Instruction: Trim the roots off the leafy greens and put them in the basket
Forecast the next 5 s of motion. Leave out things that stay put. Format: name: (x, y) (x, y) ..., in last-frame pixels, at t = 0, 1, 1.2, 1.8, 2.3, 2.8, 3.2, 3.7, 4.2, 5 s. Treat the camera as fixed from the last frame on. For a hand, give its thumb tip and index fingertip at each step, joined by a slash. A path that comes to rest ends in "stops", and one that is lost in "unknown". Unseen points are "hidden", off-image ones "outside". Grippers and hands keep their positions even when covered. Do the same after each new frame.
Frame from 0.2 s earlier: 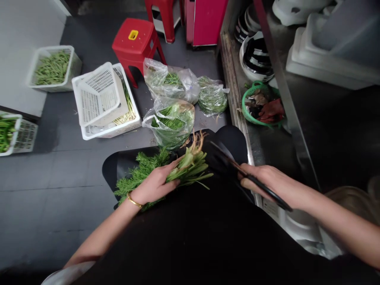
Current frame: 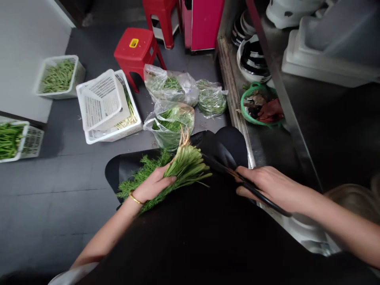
black-handled scissors: (239, 177) (241, 189) (220, 183) (205, 174) (232, 170) (229, 174) (236, 177) (242, 171) (233, 171) (234, 173)
left hand: (177, 176)/(184, 165) (180, 174)/(185, 162) (180, 174)/(185, 162) (178, 173)/(182, 168) (179, 175)/(182, 163) (179, 178)/(179, 158) (178, 179)/(176, 158) (180, 180)/(176, 157) (182, 183)/(181, 159) (179, 182)/(178, 159)
right hand: (234, 187)/(242, 186) (232, 195)/(241, 191) (215, 194)/(228, 187) (202, 184)/(216, 173) (224, 176)/(234, 177) (223, 185)/(233, 178) (232, 187)/(243, 179) (234, 180)/(244, 176) (232, 182)/(239, 167) (231, 184)/(239, 171)

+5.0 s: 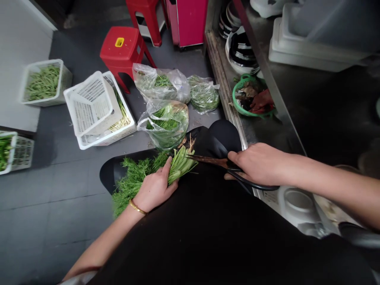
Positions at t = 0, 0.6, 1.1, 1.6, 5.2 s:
black-handled scissors: (227, 165) (228, 162) (233, 156) (227, 161) (173, 126)
bunch of feathery greens: (156, 176) (155, 175) (154, 176) (154, 177) (95, 125)
clear plastic bag of greens: (165, 123) (165, 123) (165, 123) (165, 123) (156, 118)
left hand: (174, 179)/(172, 157) (174, 179)/(170, 156) (173, 179)/(169, 157) (174, 181)/(170, 158) (157, 139)/(157, 139)
right hand: (224, 176)/(232, 163) (225, 173)/(235, 159) (226, 167)/(239, 162) (223, 172)/(233, 162) (171, 129)/(178, 128)

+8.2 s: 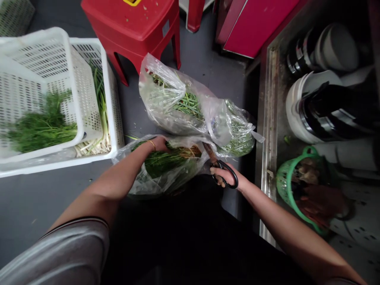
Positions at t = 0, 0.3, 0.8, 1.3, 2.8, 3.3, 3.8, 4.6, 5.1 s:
black-handled scissors: (216, 162) (211, 173) (201, 169) (199, 179) hidden hidden outside hidden hidden
clear plastic bag of greens: (166, 166) (166, 166) (166, 166) (166, 166) (158, 167) (156, 171) (169, 172) stops
left hand: (170, 153)/(173, 146) (170, 151)/(172, 146) (170, 158)/(172, 153) (162, 151)/(164, 147) unknown
right hand: (209, 169)/(212, 174) (210, 183)/(217, 187) (197, 177)/(202, 181) (198, 188)/(207, 188) (168, 169)/(171, 165) (166, 172)/(168, 167) outside unknown

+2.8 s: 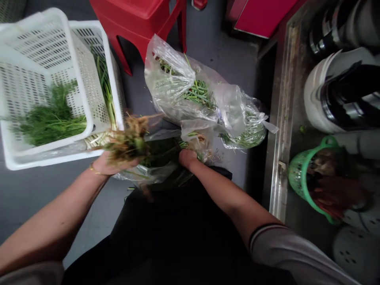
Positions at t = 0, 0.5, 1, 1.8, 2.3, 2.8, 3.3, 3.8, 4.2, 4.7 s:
clear plastic bag of greens: (166, 158) (166, 161) (178, 161) stops
right hand: (177, 160)/(180, 156) (176, 163)/(178, 158) outside unknown

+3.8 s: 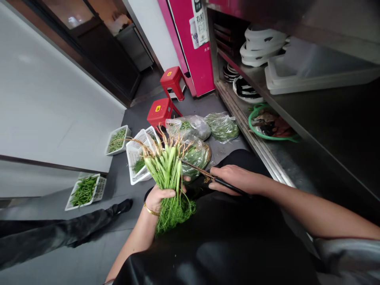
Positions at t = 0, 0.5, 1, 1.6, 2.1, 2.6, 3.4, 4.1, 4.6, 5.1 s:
black-handled scissors: (213, 177) (219, 182) (220, 181) (225, 180) (222, 181) (225, 181) (226, 176) (227, 179) (227, 176) (230, 180)
left hand: (174, 195)/(183, 182) (175, 191)/(178, 191) (173, 191)/(173, 194) (178, 193)/(176, 199) (184, 198)/(181, 198) (180, 193)/(177, 195) (180, 196)/(177, 198) (180, 194)/(177, 195) (183, 196)/(178, 194) (182, 200)/(178, 189)
right hand: (211, 186)/(215, 184) (216, 191)/(222, 189) (219, 195)/(226, 193) (219, 189)/(227, 188) (218, 189)/(226, 185) (220, 189)/(228, 188) (220, 183)/(230, 176) (223, 186)/(231, 184) (221, 185)/(229, 184) (226, 190)/(235, 186)

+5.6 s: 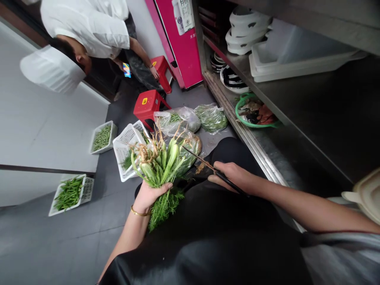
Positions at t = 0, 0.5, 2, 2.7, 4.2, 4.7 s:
black-handled scissors: (214, 170) (209, 164) (209, 165) (213, 160) (208, 155) (213, 161)
left hand: (172, 184)/(166, 179) (173, 187)/(167, 181) (173, 186)/(168, 177) (173, 185)/(167, 179) (177, 188)/(174, 187) (173, 187)/(169, 185)
right hand: (210, 177)/(218, 176) (203, 172)/(212, 166) (202, 172)/(211, 167) (206, 167)/(213, 166) (213, 158)/(218, 155) (210, 169)/(219, 166)

